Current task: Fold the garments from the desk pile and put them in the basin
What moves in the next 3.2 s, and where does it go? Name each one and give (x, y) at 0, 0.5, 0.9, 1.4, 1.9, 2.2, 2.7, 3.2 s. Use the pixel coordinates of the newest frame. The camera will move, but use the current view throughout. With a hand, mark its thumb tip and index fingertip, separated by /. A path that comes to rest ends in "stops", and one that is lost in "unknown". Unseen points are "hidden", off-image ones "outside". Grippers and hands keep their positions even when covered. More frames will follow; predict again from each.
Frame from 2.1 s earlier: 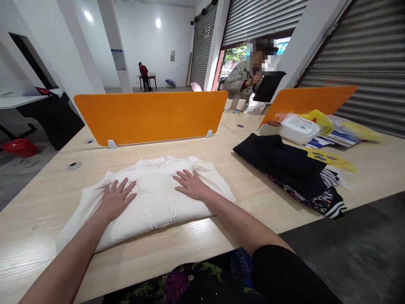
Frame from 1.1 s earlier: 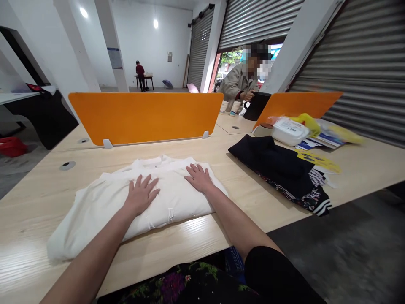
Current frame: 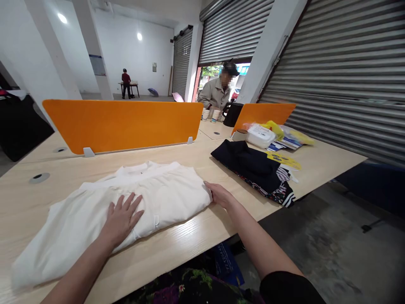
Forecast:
white shirt: (120, 213) (130, 209) (77, 224) (86, 224) (82, 226) (83, 224) (78, 222) (94, 246)
left hand: (139, 211)/(141, 197) (144, 225)/(143, 206) (137, 226)/(134, 212) (107, 238)/(103, 218) (77, 216)/(64, 203) (36, 248)/(20, 240) (95, 227)/(91, 211) (95, 248)/(104, 229)
right hand: (203, 182)/(201, 187) (193, 185)/(192, 179) (76, 215)/(74, 209) (116, 204)/(114, 197) (113, 193)/(110, 190) (100, 211)/(102, 198) (88, 199)/(89, 189) (122, 216)/(125, 206)

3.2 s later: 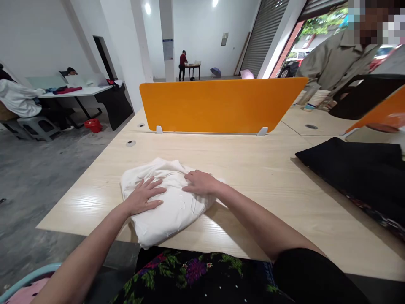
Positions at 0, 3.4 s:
left hand: (161, 201)/(166, 191) (190, 183)/(186, 182)
right hand: (181, 186)/(183, 179) (344, 203)/(341, 195)

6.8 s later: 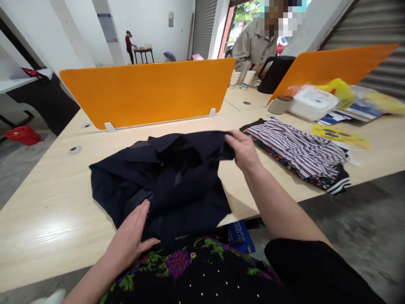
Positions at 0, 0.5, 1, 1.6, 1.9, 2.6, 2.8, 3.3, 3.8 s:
navy blazer: (161, 184) (173, 185) (150, 176) (150, 189) (149, 192) (168, 193) (175, 190) (161, 196) (164, 191)
left hand: (158, 238)/(153, 205) (137, 216)/(144, 218) (144, 190)/(138, 177) (122, 205)/(127, 204) (149, 213)/(147, 193) (109, 243)/(116, 236) (120, 234)/(134, 226) (113, 238)/(123, 229) (117, 254)/(127, 233)
right hand: (225, 137)/(221, 138) (233, 159)/(232, 162) (212, 173)/(209, 172) (179, 198)/(179, 196) (157, 178)/(152, 168) unknown

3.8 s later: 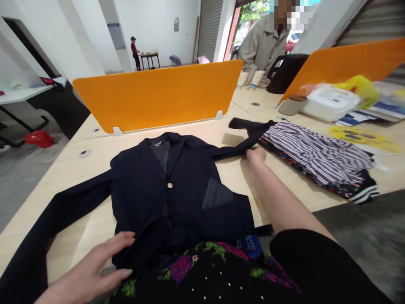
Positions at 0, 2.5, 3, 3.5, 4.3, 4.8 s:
navy blazer: (170, 194) (169, 192) (170, 193) (171, 196) (169, 190) (173, 202)
left hand: (123, 259)/(133, 237) (99, 254)/(99, 234) (128, 262)/(149, 244) (117, 279)/(127, 270) (148, 242)/(152, 229) (118, 238)/(125, 209)
right hand: (244, 139)/(236, 143) (203, 234)/(198, 231) (192, 256)/(185, 251) (196, 268)/(192, 259) (217, 177)/(220, 171) (214, 266)/(211, 271)

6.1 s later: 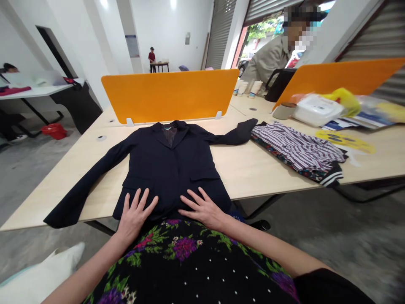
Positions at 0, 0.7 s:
left hand: (142, 209)/(158, 197) (169, 216)/(181, 204)

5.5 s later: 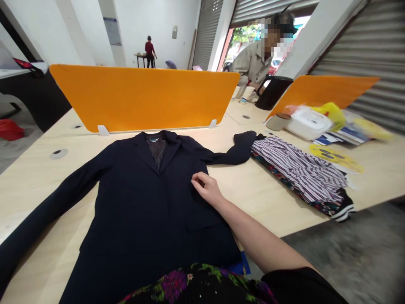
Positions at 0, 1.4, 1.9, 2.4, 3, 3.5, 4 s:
navy blazer: (155, 207) (159, 202) (160, 202) (161, 201) (160, 204) (161, 204) (155, 208)
right hand: (193, 180)/(193, 183) (224, 149)/(234, 146) (235, 115)/(227, 116) (163, 165)/(160, 156) (166, 165)/(163, 158) (165, 165)/(163, 158) (175, 150)/(172, 146)

